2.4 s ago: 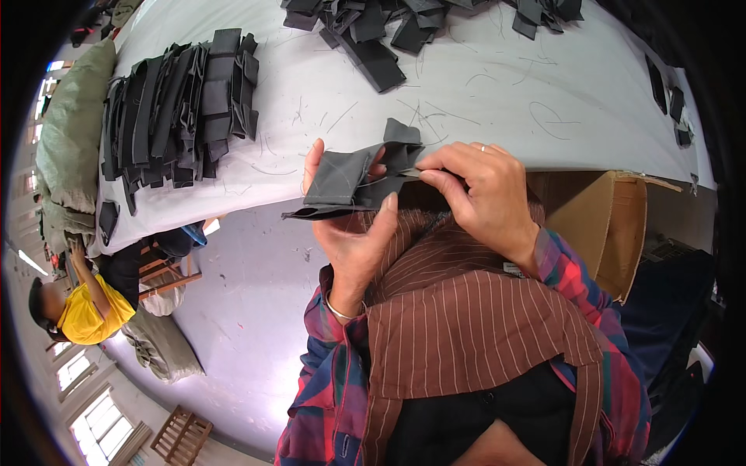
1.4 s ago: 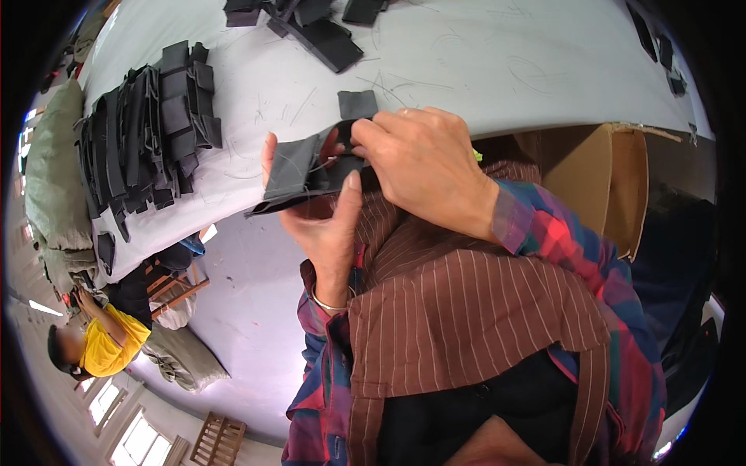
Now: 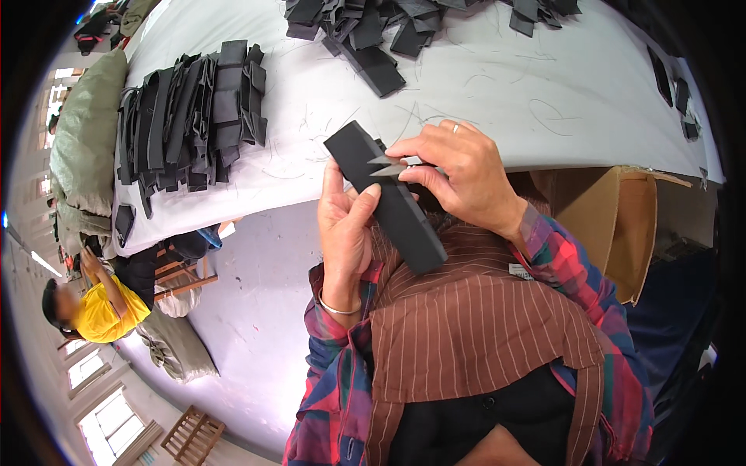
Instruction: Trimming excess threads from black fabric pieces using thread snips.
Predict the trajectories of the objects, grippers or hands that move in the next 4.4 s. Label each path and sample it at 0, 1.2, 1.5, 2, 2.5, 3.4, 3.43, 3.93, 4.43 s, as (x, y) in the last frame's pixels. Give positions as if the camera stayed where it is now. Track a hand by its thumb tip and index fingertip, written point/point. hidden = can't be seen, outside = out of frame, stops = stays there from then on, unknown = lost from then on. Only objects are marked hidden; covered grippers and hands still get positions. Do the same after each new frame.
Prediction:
thread snips with green ribbon: (402, 165) (422, 150) (434, 169) (423, 247) (411, 195) (411, 193) (411, 194) (408, 232) (442, 186)
black fabric strip: (385, 198) (401, 231) (414, 230) (404, 219) (399, 216) (405, 220) (405, 221) (400, 213) (396, 209)
left hand: (380, 185)/(353, 142) (395, 197)/(398, 168) (413, 217)/(398, 177) (386, 202)/(383, 200) (394, 209)/(370, 185) (398, 207)/(387, 180) (398, 207)/(389, 181) (393, 205)/(384, 176) (393, 208)/(375, 166)
right hand: (405, 172)/(400, 154) (420, 158)/(418, 147) (419, 182)/(422, 173) (429, 229)/(419, 229) (414, 203)/(415, 187) (423, 196)/(424, 187) (424, 196)/(425, 187) (420, 233)/(418, 224) (442, 191)/(444, 180)

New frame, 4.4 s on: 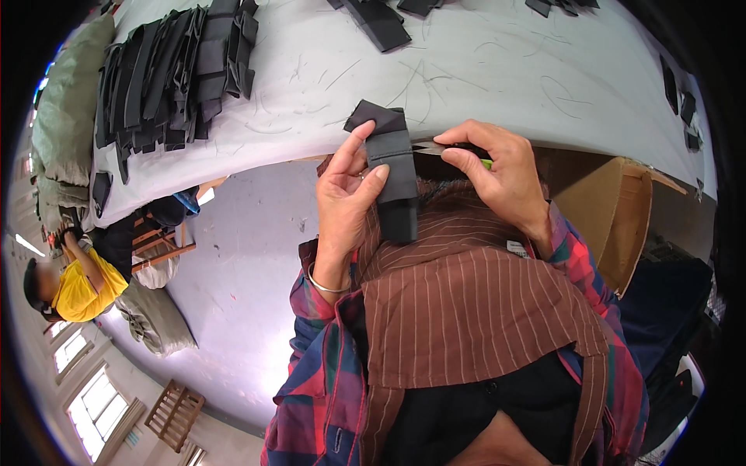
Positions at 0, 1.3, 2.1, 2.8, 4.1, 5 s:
thread snips with green ribbon: (445, 149) (441, 150) (426, 153) (462, 96) (475, 129) (456, 131)
black fabric strip: (392, 171) (390, 168) (388, 171) (410, 157) (414, 169) (415, 167)
left hand: (388, 169)/(372, 124) (380, 168)/(369, 122) (374, 173)/(365, 128) (371, 162)/(393, 180) (402, 150)/(413, 132) (402, 148)/(416, 133)
right hand: (445, 154)/(447, 143) (446, 154)/(445, 145) (430, 157)/(430, 149) (433, 108)/(435, 116) (466, 140)/(467, 121) (459, 139)/(457, 122)

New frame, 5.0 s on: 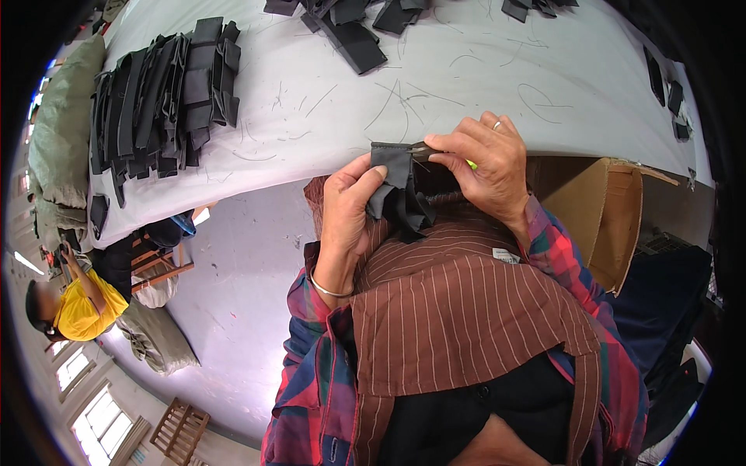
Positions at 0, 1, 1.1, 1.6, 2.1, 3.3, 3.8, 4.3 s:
thread snips with green ribbon: (434, 149) (411, 151) (411, 151) (413, 155) (470, 124) (425, 177) (433, 172) (435, 171)
black fabric strip: (396, 186) hidden hidden (398, 191) (365, 133) (362, 143) (358, 146) (360, 151)
right hand: (437, 156)/(433, 140) (426, 156)/(418, 140) (425, 157)/(418, 142) (420, 162)/(422, 148) (448, 144)/(448, 120) (426, 185)/(424, 170) (431, 180)/(429, 166) (436, 179)/(435, 163)

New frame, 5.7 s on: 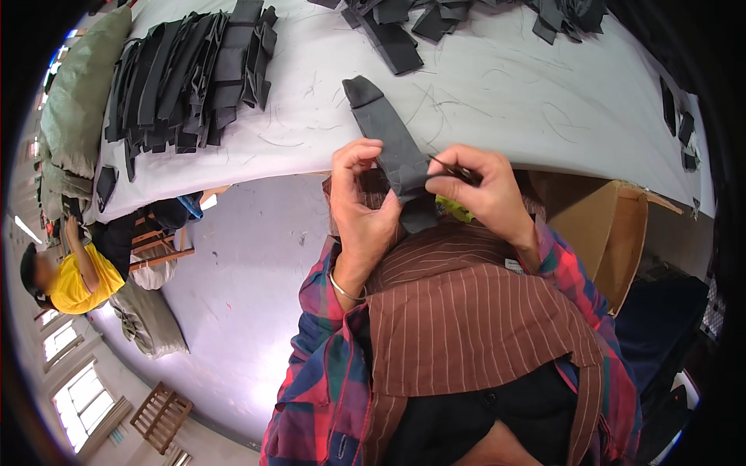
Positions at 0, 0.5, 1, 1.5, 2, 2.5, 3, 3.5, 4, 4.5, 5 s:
thread snips with green ribbon: (457, 172) (437, 211) (459, 186) (438, 158) (430, 161) (430, 162) (431, 170) (442, 152) (500, 162) (464, 170) (416, 175)
black fabric strip: (394, 149) (390, 146) (389, 145) (395, 142) (403, 132) (415, 130) (398, 124) (404, 138) (392, 125) (388, 127) (413, 138)
left hand: (400, 181)/(377, 154) (390, 175)/(401, 154) (404, 188)/(399, 150) (404, 198)/(406, 160) (406, 194)/(416, 172) (407, 194)/(418, 167) (396, 188)/(405, 165) (415, 199)/(410, 173) (392, 179)/(384, 161) (391, 178)/(389, 165) (407, 193)/(408, 181)
right hand: (430, 186)/(428, 180) (440, 198)/(420, 188) (443, 195)/(436, 176) (438, 164)/(436, 149) (429, 168)/(426, 152) (431, 167)/(428, 150) (416, 185)/(421, 164) (421, 167)/(426, 174) (472, 185)/(480, 198) (455, 184)/(456, 164) (425, 181)/(421, 166)

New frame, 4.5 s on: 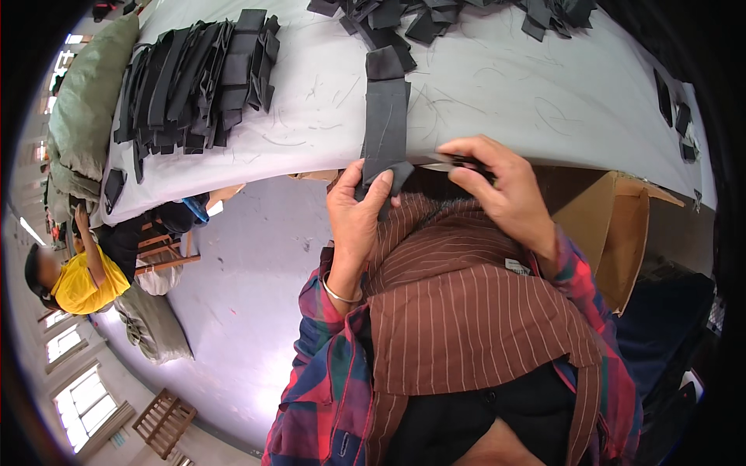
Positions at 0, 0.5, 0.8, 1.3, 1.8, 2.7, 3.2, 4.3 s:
thread snips with green ribbon: (459, 163) (413, 170) (413, 178) (426, 202) (440, 182) (451, 151) (454, 117) (468, 130)
black fabric strip: (386, 126) (409, 135) (408, 135) (406, 152) (400, 168) (433, 144) (425, 99) (425, 103)
left hand: (389, 175)/(388, 163) (405, 187)/(406, 176) (404, 190)/(404, 182) (401, 210)/(400, 198) (397, 229)/(397, 214) (429, 195)/(403, 136) (426, 119)/(413, 93) (437, 121)/(426, 92)
right hand: (451, 177)/(451, 158) (421, 175)/(417, 160) (417, 182)/(421, 169) (428, 200)/(430, 187) (414, 187)/(431, 175) (445, 153)/(455, 155) (451, 120)/(453, 115) (475, 139)/(476, 124)

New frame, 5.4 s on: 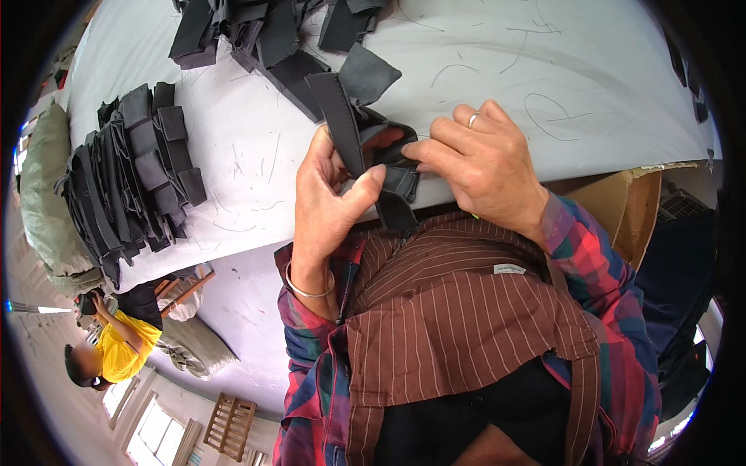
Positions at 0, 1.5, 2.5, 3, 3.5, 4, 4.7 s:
thread snips with green ribbon: (417, 163) (485, 175) (484, 151) (503, 130) (488, 129) (482, 132) (484, 140)
black fabric strip: (367, 142) (369, 176) (364, 199) (49, 217) (63, 231) stops
black fabric strip: (194, 35) (194, 35) (194, 35) (194, 35) (194, 35) outside (242, 10)
left hand: (380, 168)/(368, 118) (382, 194)/(367, 147) (362, 214)/(360, 161) (83, 193)/(57, 189) (184, 58)/(176, 43) outside unknown
right hand: (432, 159)/(430, 156) (455, 187)/(463, 195) (477, 158)/(468, 145) (492, 133)/(492, 117) (475, 136)/(479, 115) (468, 140)/(474, 122) (469, 148)/(476, 129)

